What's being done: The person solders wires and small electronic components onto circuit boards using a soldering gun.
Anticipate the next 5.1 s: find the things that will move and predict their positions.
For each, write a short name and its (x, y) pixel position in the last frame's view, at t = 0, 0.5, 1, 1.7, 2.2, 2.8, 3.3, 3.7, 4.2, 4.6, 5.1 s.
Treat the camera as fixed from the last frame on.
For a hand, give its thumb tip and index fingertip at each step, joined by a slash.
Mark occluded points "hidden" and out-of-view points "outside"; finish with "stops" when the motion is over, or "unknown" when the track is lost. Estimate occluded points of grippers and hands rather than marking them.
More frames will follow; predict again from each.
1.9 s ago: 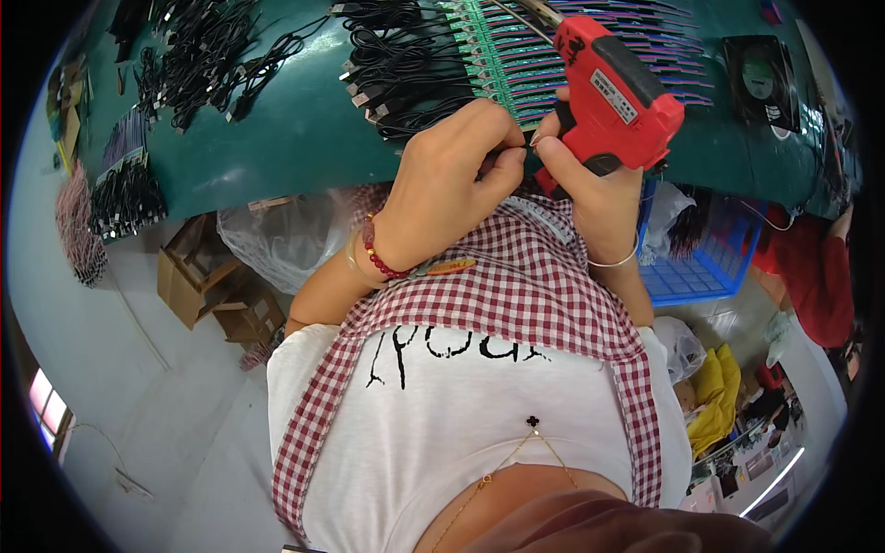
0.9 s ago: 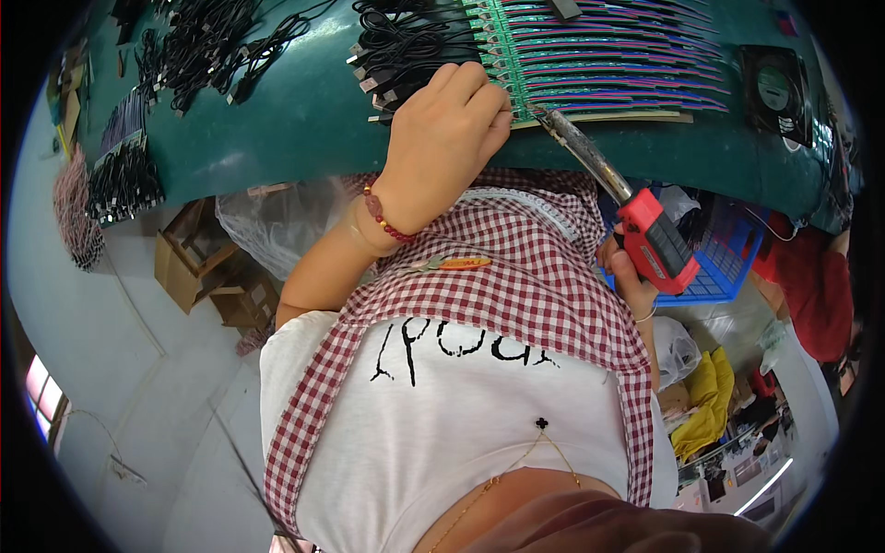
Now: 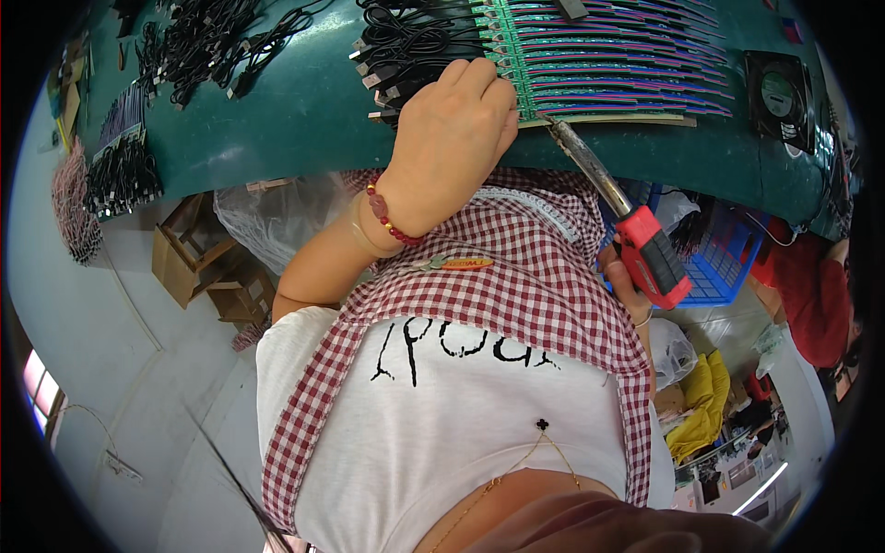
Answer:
red soldering gun: (650, 254) (649, 256) (728, 171) (642, 3) outside (684, 11) (700, 14) (696, 12) stops
circuit board panel with colored wires and black cables: (528, 58) (528, 58) (528, 58) (492, 41) (493, 43) (189, 114) (118, 148) (115, 147) (111, 143) (108, 154) (110, 164)
long gray metal strip: (571, 7) (571, 7) (571, 7) outside outside outside outside stops
left hand: (505, 110)/(502, 107) (504, 109)/(501, 107) (502, 117)/(502, 106) outside outside (148, 72)/(166, 66) (92, 151)/(86, 156) (135, 129)/(105, 152) (126, 134)/(108, 152) (113, 157)/(106, 164) (500, 1)/outside
right hand: (604, 265)/(615, 240) (605, 262)/(614, 240) (699, 198)/(687, 149) (605, 14)/outside (596, 9)/outside (657, 22)/outside (678, 25)/outside (673, 29)/outside (670, 32)/outside (662, 36)/(650, 4) (659, 30)/outside

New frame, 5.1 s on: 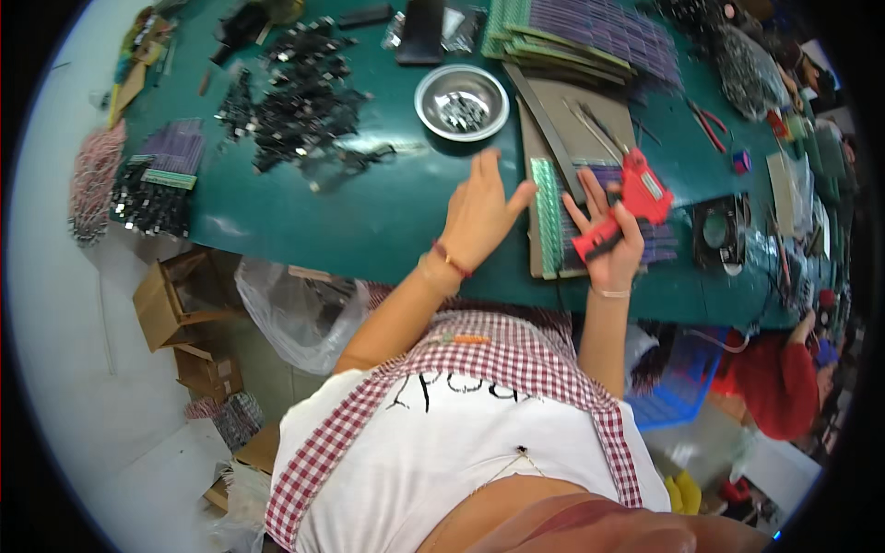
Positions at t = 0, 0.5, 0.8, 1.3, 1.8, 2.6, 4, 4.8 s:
red soldering gun: (642, 189) (640, 189) (636, 189) (646, 196) (677, 210) (677, 205) (637, 222) (629, 235)
long gray metal strip: (543, 122) (548, 132) (546, 133) (551, 140) stops
left hand: (525, 187)/(495, 155) (542, 193)/(516, 155) (545, 188)/(526, 154) (541, 195)/(521, 162) (468, 112)/(463, 105) (475, 116)/(476, 114) (512, 171)/(507, 181) (510, 173)/(507, 182)
right hand: (619, 208)/(616, 185) (615, 205)/(609, 186) (612, 206)/(608, 186) (625, 218)/(616, 197) (657, 235)/(645, 211) (653, 233)/(642, 207) (612, 245)/(612, 226) unknown

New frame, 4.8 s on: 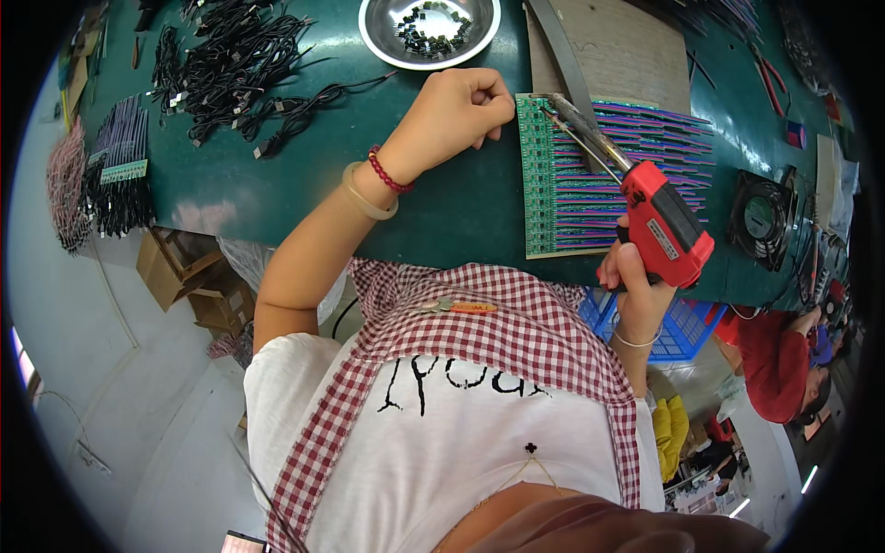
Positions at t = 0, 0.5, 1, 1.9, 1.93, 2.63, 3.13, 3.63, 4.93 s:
red soldering gun: (663, 217) (655, 220) (648, 228) (658, 229) (658, 229) (697, 250) (679, 227) (642, 230) (644, 237)
small black electronic component: hidden hidden hidden hidden hidden hidden hidden (566, 249) (513, 106)
left hand: (509, 105)/(504, 116) (510, 105)/(504, 115) (512, 104)/(505, 116) (513, 105)/(505, 116) (514, 105)/(506, 116) (442, 26)/(427, 26) (542, 169)/(538, 171) (562, 245)/(564, 235) (513, 115)/(498, 120)

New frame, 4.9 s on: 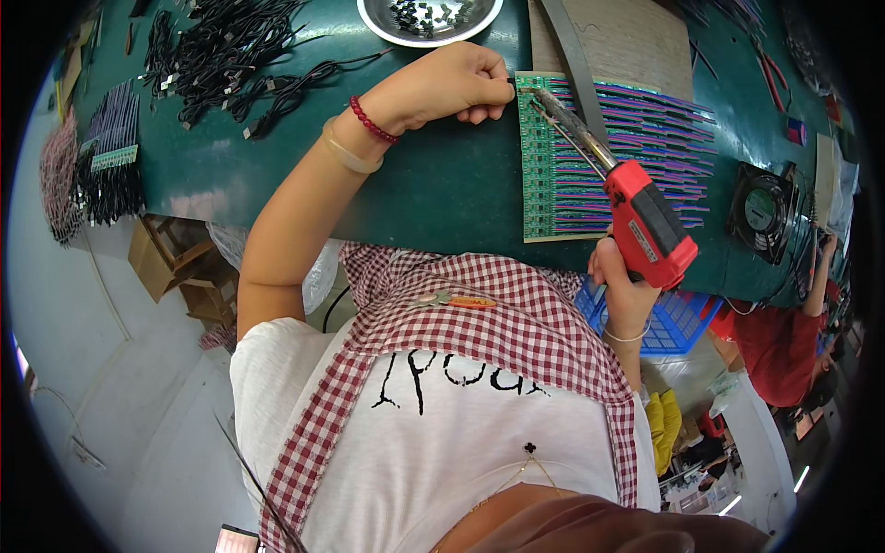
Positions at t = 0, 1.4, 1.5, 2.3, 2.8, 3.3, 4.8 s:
red soldering gun: (646, 224) (655, 216) (655, 216) (675, 228) (682, 237) (681, 236) (650, 224)
left hand: (513, 96)/(497, 100) (512, 82)/(501, 97) (512, 81)/(501, 97) (477, 111)/(465, 106) (463, 124)/(457, 120) (451, 125)/(448, 120) (514, 90)/(501, 101)
right hand: (603, 241)/(613, 224) (608, 235)/(617, 203) (607, 233)/(617, 203) (606, 243)/(626, 201) (619, 247)/(639, 213) (620, 246)/(639, 213) (603, 243)/(615, 212)

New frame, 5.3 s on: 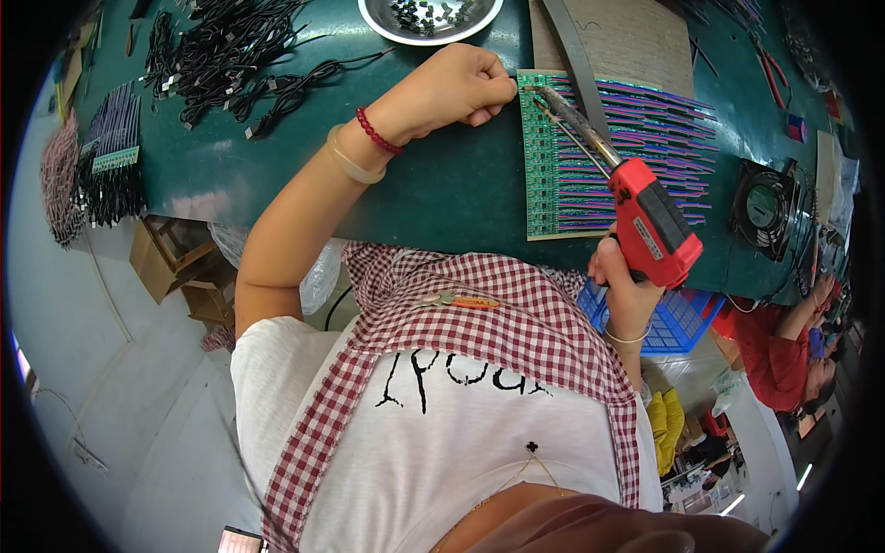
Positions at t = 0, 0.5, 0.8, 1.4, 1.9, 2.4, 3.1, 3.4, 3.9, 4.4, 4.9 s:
red soldering gun: (651, 224) (650, 225) (650, 226) (760, 304) (775, 369) (783, 334) (731, 266) (696, 241) (808, 357) (771, 308) (690, 233)
left hand: (516, 89)/(499, 100) (513, 91)/(498, 100) (514, 92)/(500, 99) (515, 89)/(496, 98) (499, 84)/(487, 93) (503, 88)/(488, 95) (509, 81)/(501, 94) (493, 68)/(486, 74) (445, 14)/(440, 8) (465, 22)/(474, 11) (587, 244)/(584, 233)
right hand: (605, 240)/(614, 222) (603, 241)/(607, 235) (603, 244)/(609, 231) (721, 296)/(730, 265) (767, 341)/(776, 334) (772, 309)/(778, 305) (693, 275)/(700, 234) (652, 253)/(657, 217) (789, 351)/(798, 317) unknown

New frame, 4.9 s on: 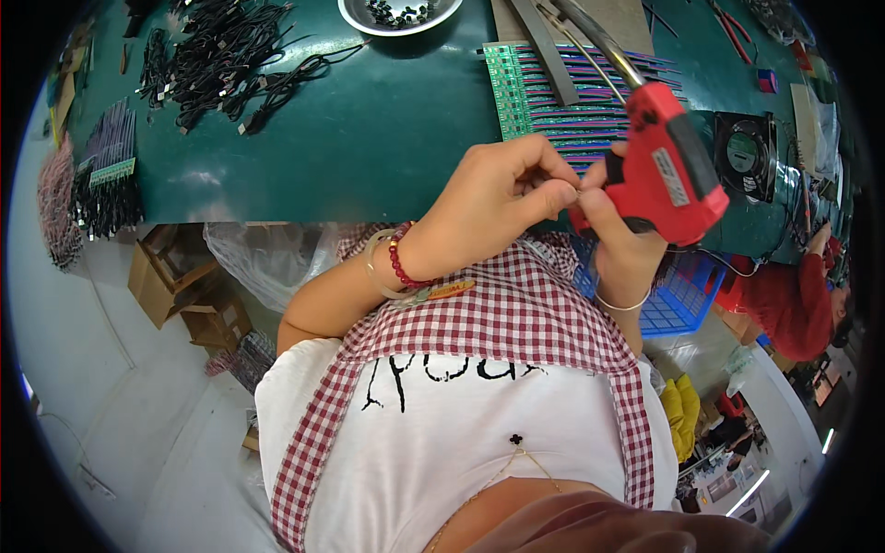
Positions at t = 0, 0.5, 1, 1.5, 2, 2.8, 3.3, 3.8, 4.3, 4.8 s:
red soldering gun: (666, 166) (620, 148) (655, 180) (626, 185) (626, 194) (639, 192) (649, 187) (666, 195) (683, 196) (653, 163)
small black electronic component: (577, 191) (545, 189) (484, 76) (485, 76) (486, 76) (487, 76) hidden hidden hidden hidden
left hand: (566, 192)/(562, 183) (528, 177)/(524, 177) (484, 78)/(472, 91) stops
right hand: (597, 189)/(624, 145) (562, 182)/(573, 162) (611, 196)/(614, 169) (585, 206)/(593, 187) (585, 211)/(590, 197) (589, 211)/(596, 186) (602, 204)/(608, 176) (622, 206)/(626, 177) (638, 205)/(643, 177) (578, 195)/(602, 147)

